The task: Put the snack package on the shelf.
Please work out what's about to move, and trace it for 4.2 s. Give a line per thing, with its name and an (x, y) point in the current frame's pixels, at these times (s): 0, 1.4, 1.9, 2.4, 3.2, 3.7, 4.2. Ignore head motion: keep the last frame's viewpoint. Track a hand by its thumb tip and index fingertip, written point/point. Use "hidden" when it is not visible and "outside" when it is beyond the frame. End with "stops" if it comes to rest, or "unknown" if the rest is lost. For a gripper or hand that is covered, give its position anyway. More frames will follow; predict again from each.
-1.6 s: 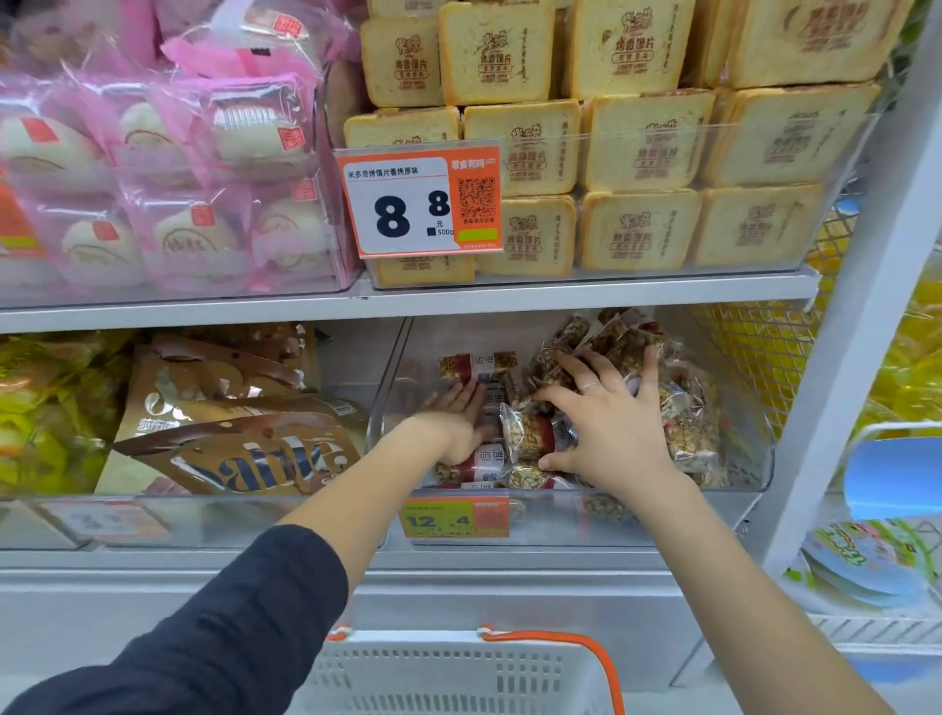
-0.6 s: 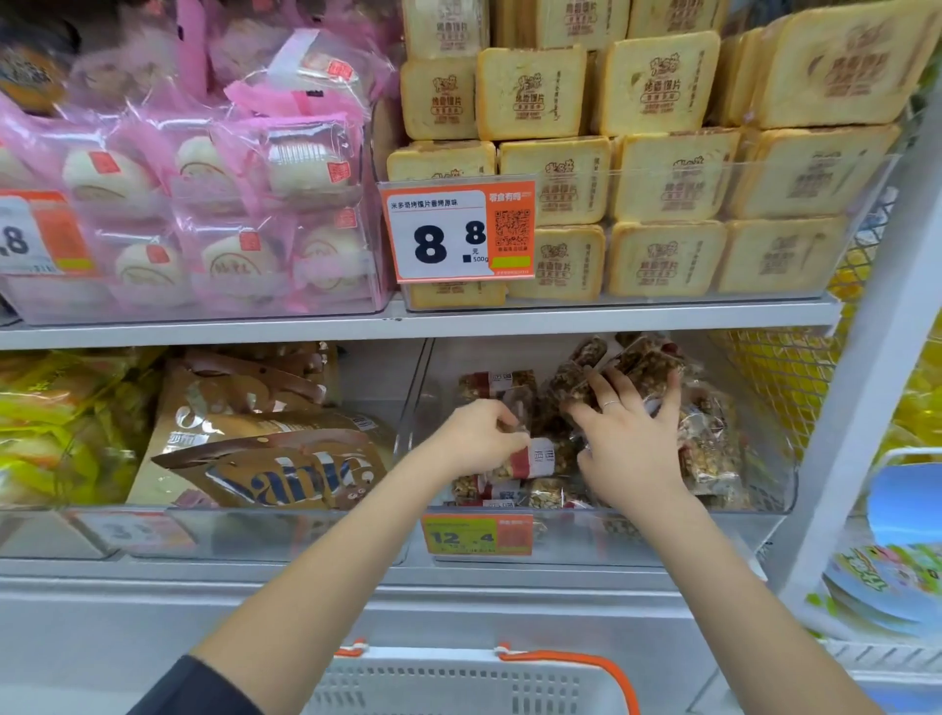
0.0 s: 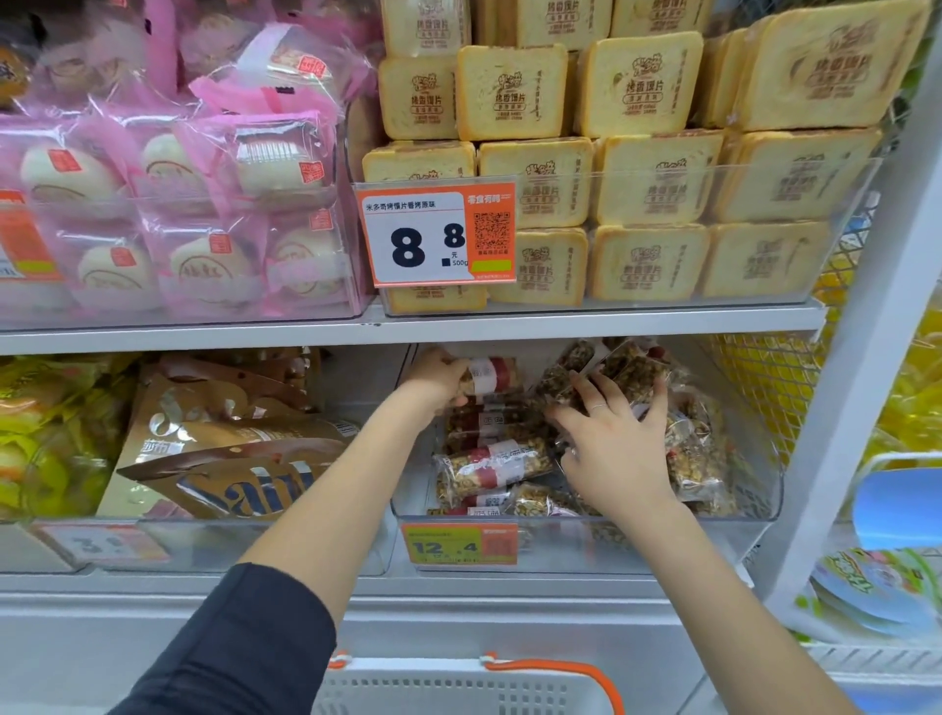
nut bar with red-white label: (483, 376) (494, 401) (485, 393) stops
nut bar with red-white label: (493, 466) (493, 466) (496, 469) (495, 429) (456, 456) (489, 445) (501, 433)
left hand: (463, 359)/(463, 365) (461, 410)/(470, 392) (478, 427)/(470, 420) (473, 446)/(469, 405) (446, 514)/(436, 455) (478, 447)/(468, 427) (462, 442)/(470, 400)
right hand: (587, 455)/(564, 424) (578, 463)/(558, 434) (583, 456)/(561, 429) (581, 451)/(554, 420) (565, 439)/(541, 393) (603, 450)/(577, 403) (616, 474)/(589, 432)

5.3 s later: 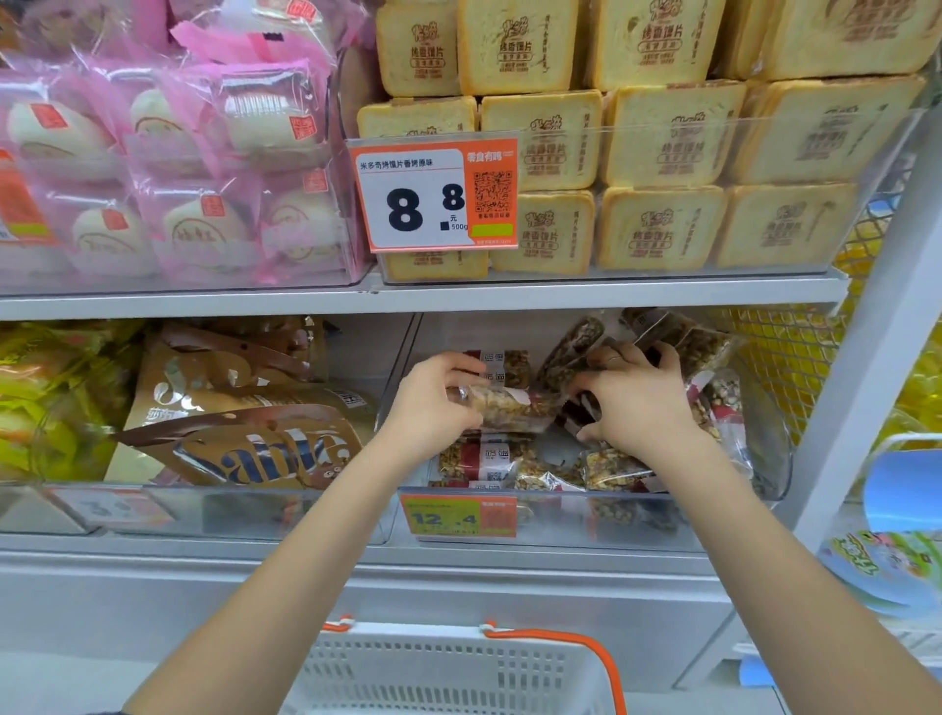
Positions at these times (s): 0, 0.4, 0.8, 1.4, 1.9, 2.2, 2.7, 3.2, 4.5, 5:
nut bar with red-white label: (508, 405) (523, 446) (530, 429) (546, 435) (505, 440) (500, 444) (478, 439) stops
nut bar with red-white label: (545, 476) (545, 476) (545, 476) (545, 476) (545, 476) (542, 475) (553, 410) (519, 384) (459, 467) (459, 467)
left hand: (481, 418)/(488, 368) (493, 468)/(525, 422) (526, 436)/(517, 425) (460, 448)/(486, 451) (476, 438)/(489, 421) (466, 451)/(497, 416) (469, 413)/(497, 389) (471, 412)/(477, 387) (385, 499)/(421, 483) (618, 402)/(571, 367)
right hand: (574, 430)/(570, 379) (573, 411)/(566, 416) (527, 388)/(550, 418) (544, 403)/(528, 408) (536, 453)/(542, 426) (561, 484)/(553, 474) (565, 416)/(544, 384) (520, 361)/(521, 337) (566, 461)/(601, 371) (624, 403)/(727, 342)

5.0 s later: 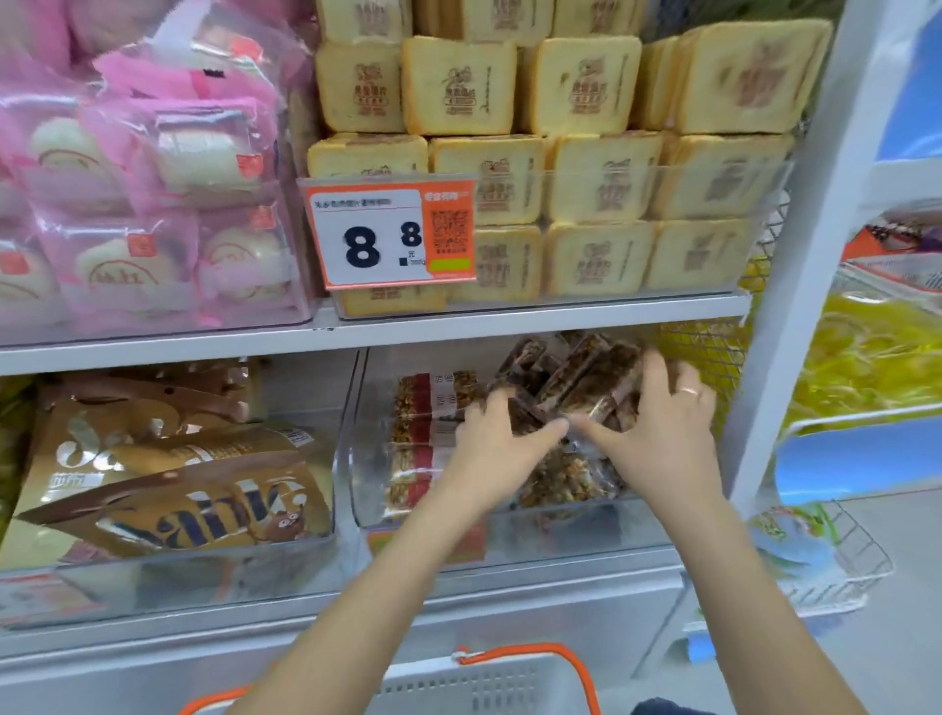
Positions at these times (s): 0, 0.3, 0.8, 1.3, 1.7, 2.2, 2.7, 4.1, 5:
bunch of wrapped nut bars: (592, 377) (602, 378) (595, 374) (537, 360) (438, 409) (460, 410) (457, 401) (442, 385) (459, 393)
left hand: (570, 417)/(521, 386) (606, 398)/(552, 373) (609, 408)/(554, 366) (553, 377)/(494, 348) (478, 455)/(433, 437) (498, 447)/(491, 402) (496, 447)/(468, 419) (464, 424)/(530, 390) (481, 444)/(480, 425)
right hand: (574, 416)/(656, 353) (577, 427)/(657, 366) (556, 440)/(614, 380) (585, 423)/(639, 387) (523, 366)/(590, 365) (554, 400)/(567, 374) (518, 441)/(561, 353) (542, 413)/(580, 355) (574, 469)/(565, 407)

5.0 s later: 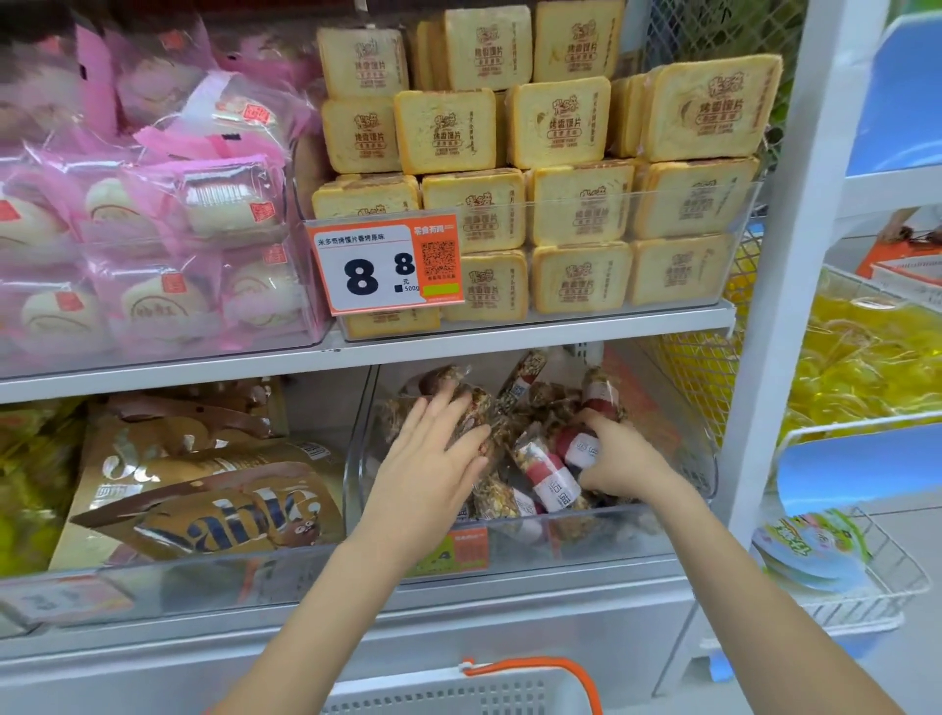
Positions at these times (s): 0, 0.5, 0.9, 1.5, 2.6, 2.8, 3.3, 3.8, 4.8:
nut bar with red-white label: hidden (412, 457) (435, 446) (402, 429) (336, 435) (339, 446) (337, 450) (339, 450) (349, 441)
nut bar with red-white label: (577, 445) (565, 420) (523, 396) (426, 408) (429, 401) (432, 398) (446, 393) stops
clear-wrapped nut bar: hidden hidden hidden hidden hidden hidden (508, 470) (452, 463) (453, 467)
left hand: (482, 454)/(483, 437) (513, 477)/(502, 452) (387, 419)/(382, 387) (452, 419)/(376, 346) (426, 428)/(407, 387) (463, 442)/(457, 408) (470, 464)/(455, 425) (478, 464)/(461, 386) (463, 471)/(461, 434)
right hand: (578, 479)/(570, 419) (559, 462)/(561, 410) (510, 447)/(514, 369) (401, 454)/(439, 366) (423, 532)/(439, 392) (446, 500)/(438, 398) (511, 506)/(520, 461) (465, 414)/(452, 428) (569, 454)/(569, 441)

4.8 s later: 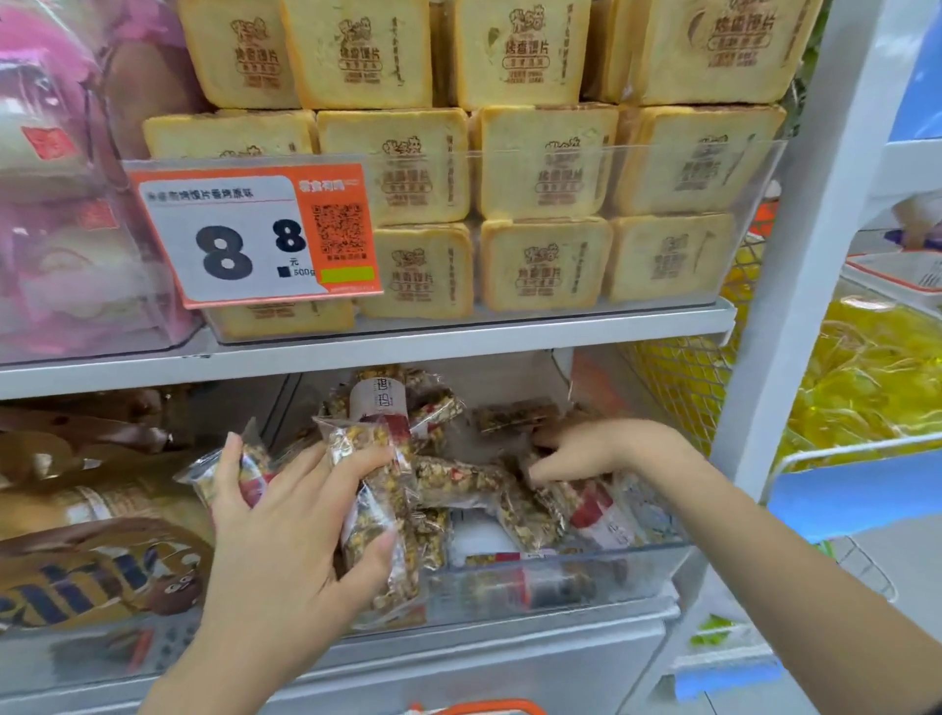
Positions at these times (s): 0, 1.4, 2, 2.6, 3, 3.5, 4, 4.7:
nut bar with red-white label: (515, 417) (497, 396) (492, 426) (495, 413) (478, 429) stops
nut bar with red-white label: hidden (539, 464) (539, 464) (539, 464) (549, 467) (577, 411) (534, 437) (490, 460)
right hand: (529, 474)/(530, 454) (515, 375)/(521, 378) (532, 404)/(519, 389) (521, 412)/(526, 378) (535, 504)/(541, 446) (548, 417)/(564, 408) (568, 438)/(581, 398) (493, 534)/(486, 441)

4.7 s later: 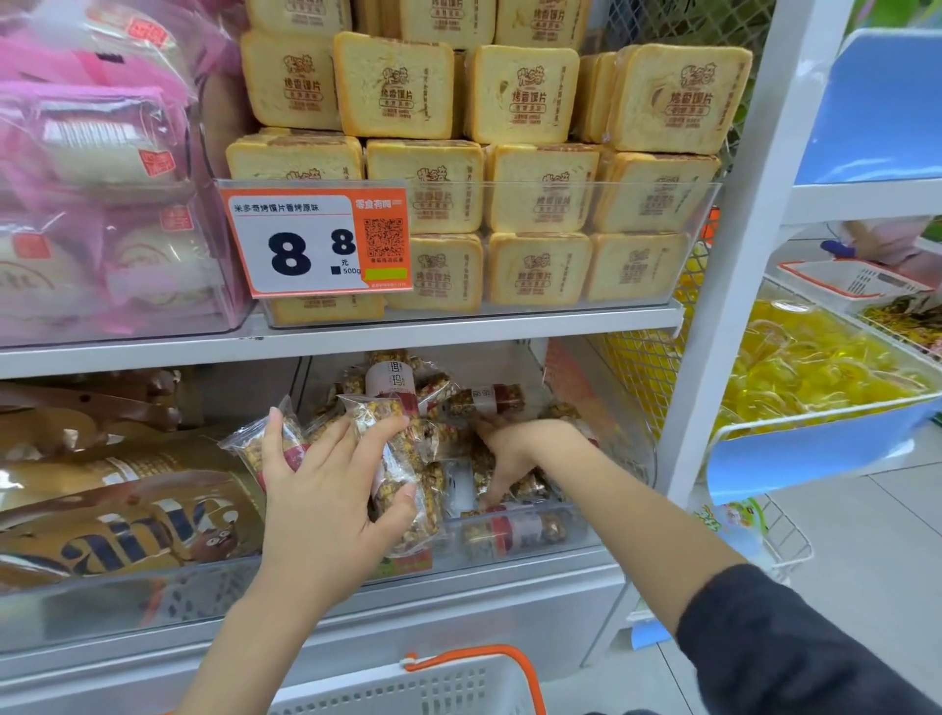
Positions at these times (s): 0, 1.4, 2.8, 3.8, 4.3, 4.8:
nut bar with red-white label: (478, 438) (486, 369) (496, 394) (493, 394) stops
right hand: (483, 500)/(475, 422) (485, 374)/(482, 349) (525, 415)/(528, 403) (540, 397)/(532, 400) (540, 415)/(514, 397) (517, 380)/(519, 362)

